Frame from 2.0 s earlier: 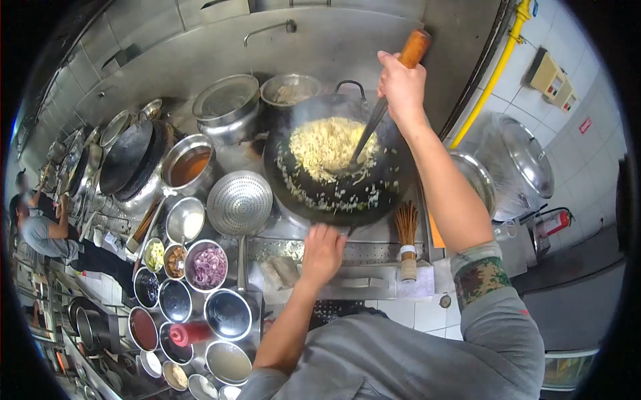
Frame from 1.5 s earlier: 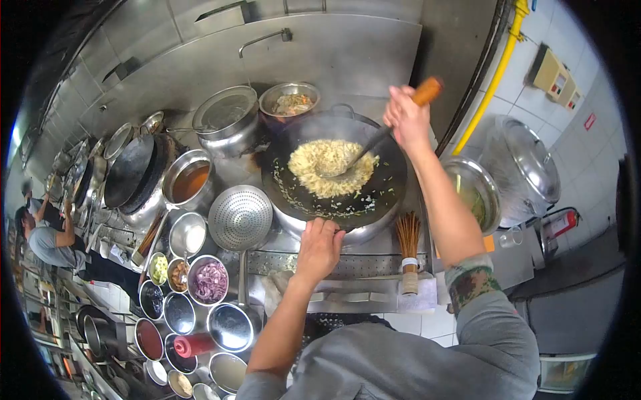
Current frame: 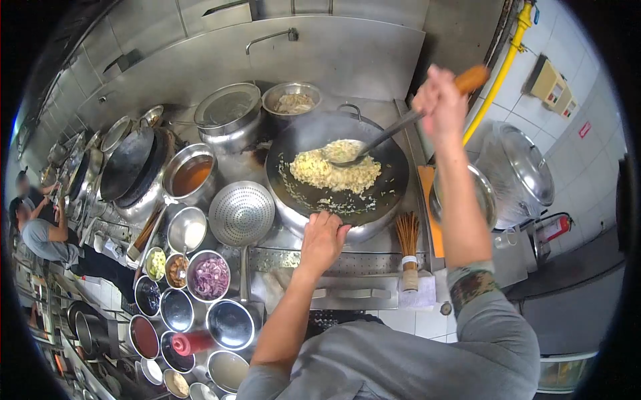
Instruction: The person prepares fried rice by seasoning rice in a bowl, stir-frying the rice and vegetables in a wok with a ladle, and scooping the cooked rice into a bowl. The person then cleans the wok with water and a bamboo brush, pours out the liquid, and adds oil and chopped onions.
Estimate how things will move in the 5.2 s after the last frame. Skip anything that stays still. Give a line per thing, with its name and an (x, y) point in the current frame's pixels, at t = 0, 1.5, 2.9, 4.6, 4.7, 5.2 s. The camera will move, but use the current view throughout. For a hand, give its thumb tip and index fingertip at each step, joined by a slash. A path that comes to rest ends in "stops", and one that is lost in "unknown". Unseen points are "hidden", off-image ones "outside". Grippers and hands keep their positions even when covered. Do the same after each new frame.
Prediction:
large black wok: (337, 167) (336, 175) (337, 185) (337, 169) (339, 170) (344, 196)
steel ladle with wooden grip: (389, 132) (402, 123) (385, 122) (394, 197) (406, 189) (425, 219)
grey folded cloth: (273, 288) (273, 288) (273, 288) (328, 236) (328, 232) (344, 272)
left hand: (347, 230)/(340, 226) (346, 239)/(338, 234) (344, 265)/(338, 262) (310, 213)/(329, 223) (321, 211)/(337, 219) (337, 245)/(346, 243)
right hand: (424, 71)/(433, 95) (428, 43)/(441, 65) (388, 54)/(402, 68) (426, 227)/(422, 208) (440, 228)/(433, 203) (475, 241)/(460, 219)

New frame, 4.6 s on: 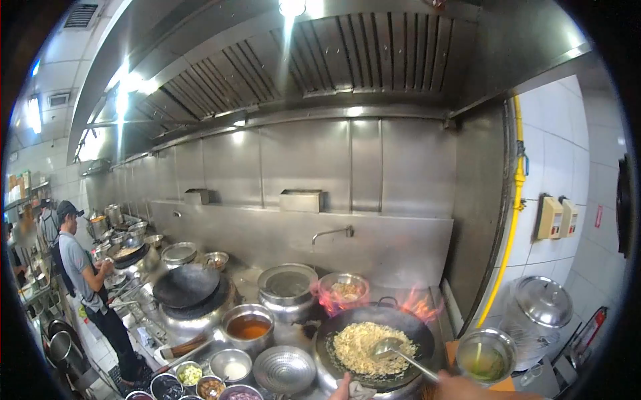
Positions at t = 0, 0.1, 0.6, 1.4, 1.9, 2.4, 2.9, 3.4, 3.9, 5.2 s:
large black wok: (374, 347) (375, 347) (376, 365) (376, 362) (376, 359) (378, 343) (378, 344) (378, 363) stops
steel ladle with wooden grip: (419, 367) (426, 358) (441, 377) (425, 363) (428, 363) (438, 333) (420, 332) (432, 360) (435, 352) (434, 374)
grey folded cloth: (360, 391) (361, 389) outside outside outside (372, 381) (372, 383) outside outside outside
left hand: (347, 377)/(361, 385) (356, 376)/(368, 383) (365, 398)/(373, 398) outside outside (363, 381)/(370, 382) (364, 386)/(371, 385) outside outside outside
right hand: (445, 386)/(442, 372) (453, 381)/(449, 365) (483, 383)/(470, 371) (468, 381)/(458, 368) (468, 380)/(460, 367) (471, 342)/(459, 333) (457, 344)/(447, 334) (477, 372)/(465, 360) (464, 380)/(458, 366) (478, 381)/(466, 370)

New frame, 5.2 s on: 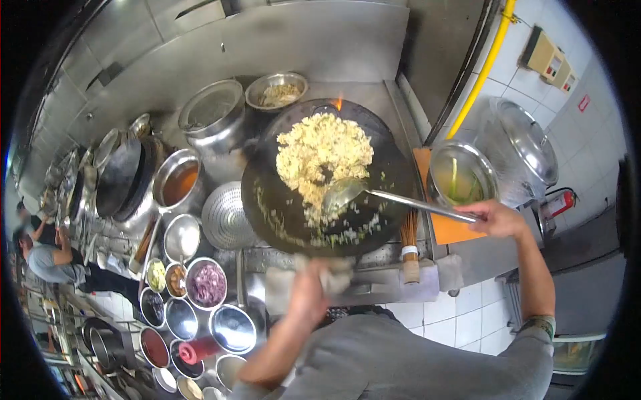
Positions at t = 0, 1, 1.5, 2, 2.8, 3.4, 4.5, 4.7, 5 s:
large black wok: (327, 187) (326, 158) (327, 168) (321, 163) (330, 178) (334, 167) (334, 168) (331, 184) (328, 164)
steel ladle with wooden grip: (411, 203) (392, 199) (384, 173) (384, 173) (407, 195) (401, 181) (394, 185) (395, 178) (410, 167)
grey folded cloth: (330, 274) (329, 229) (336, 258) (324, 228) (337, 246) (335, 259) (336, 240) (338, 279) (331, 229)
left hand: (325, 257)/(334, 257) (323, 216)/(331, 213) (332, 250)/(339, 245) (321, 216)/(329, 213) (328, 231)/(338, 232) (332, 252)/(339, 246) (332, 235)/(342, 231) (334, 263)/(339, 253) (325, 214)/(332, 210)
right hand: (468, 226)/(452, 205) (422, 215)/(414, 206) (436, 207)/(425, 184) (414, 203)/(410, 194) (466, 216)/(450, 195) (449, 212)/(440, 190) (449, 212)/(436, 193) (448, 213)/(438, 190) (438, 196)/(428, 188)

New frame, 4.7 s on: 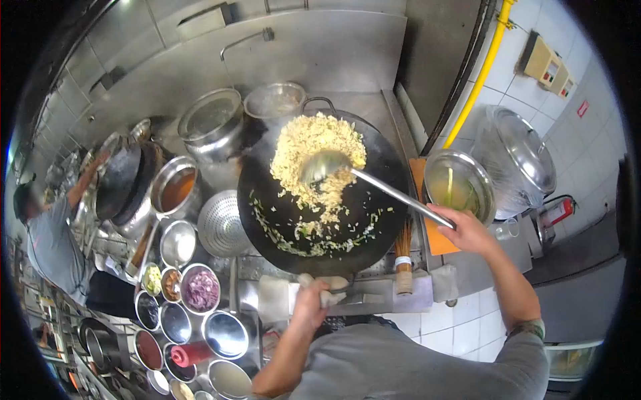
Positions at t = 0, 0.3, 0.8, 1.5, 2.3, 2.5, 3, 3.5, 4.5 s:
large black wok: (322, 194) (321, 174) (321, 171) (321, 195) (330, 188) (331, 192) (233, 379) outside outside
steel ladle with wooden grip: (386, 189) (401, 178) (394, 171) (395, 190) (423, 162) (400, 217) (300, 367) outside outside
grey folded cloth: (329, 289) (322, 239) (323, 239) (332, 292) (341, 283) (338, 284) outside outside outside
left hand: (324, 272)/(330, 263) (317, 224)/(324, 220) (320, 225)/(326, 221) (327, 274)/(334, 266) (339, 279)/(331, 260) (339, 283)/(327, 266) outside outside outside
right hand: (440, 224)/(430, 201) (429, 207)/(420, 198) (418, 200)/(415, 189) (453, 220)/(437, 198) (453, 221)/(449, 204) (432, 247)/(420, 244) (369, 377)/(359, 374) outside outside

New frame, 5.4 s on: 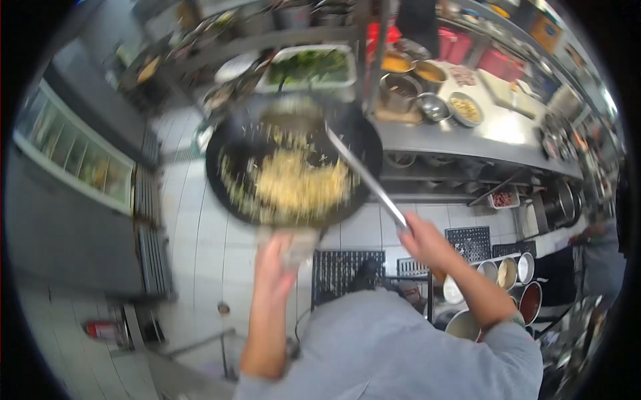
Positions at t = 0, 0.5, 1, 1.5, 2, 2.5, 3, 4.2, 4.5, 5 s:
large black wok: (294, 160) (265, 217) (297, 230) (382, 179) (391, 180) (426, 160) (471, 108) (461, 36) (477, 77) (532, 306)
steel ladle with wooden grip: (359, 170) (353, 170) (339, 254) (460, 181) (492, 127) (505, 109) (487, 122) (509, 115) (508, 144) (483, 371)
grey folded cloth: (295, 244) (290, 318) (294, 304) (361, 250) (376, 240) (401, 202) (431, 127) (440, 58) (449, 98) (494, 280)
left hand: (279, 260)/(288, 253) (281, 315)/(269, 297) (287, 296)/(291, 286) (361, 239)/(367, 234) (378, 228)/(379, 222) (409, 187)/(407, 187) (436, 112)/(440, 116) (446, 51)/(447, 51) (456, 85)/(458, 87) (502, 276)/(508, 275)
right hand: (407, 236)/(410, 226) (396, 247)/(399, 239) (367, 289)/(374, 291) (472, 209)/(476, 215) (492, 151)/(493, 154) (510, 153)/(512, 145) (505, 173)/(509, 151) (519, 148)/(521, 133) (500, 188)/(513, 175) (389, 382)/(390, 388)

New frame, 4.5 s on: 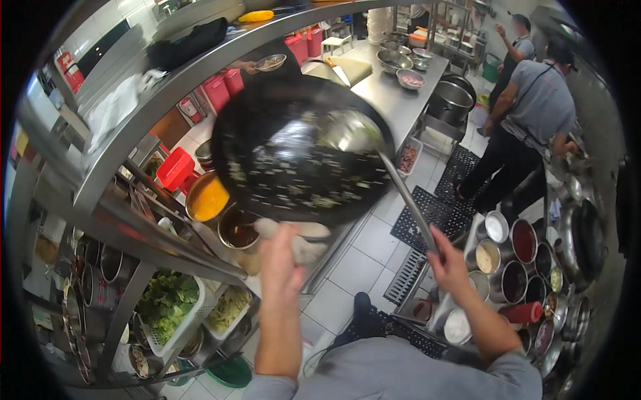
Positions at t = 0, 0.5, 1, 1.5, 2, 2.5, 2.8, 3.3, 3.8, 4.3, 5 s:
large black wok: (302, 150) (536, 291) outside outside outside outside outside stops
steel ladle with wooden grip: (403, 190) (531, 358) hidden hidden hidden hidden hidden hidden hidden hidden hidden
grey folded cloth: (301, 240) (489, 366) outside outside (502, 386) (501, 385) (501, 385) (501, 385) (501, 385) (501, 385) hidden
left hand: (295, 224)/(297, 219) (494, 370)/(500, 350) outside outside (504, 395)/(509, 379) outside unknown
right hand: (433, 253)/(437, 226) outside unknown

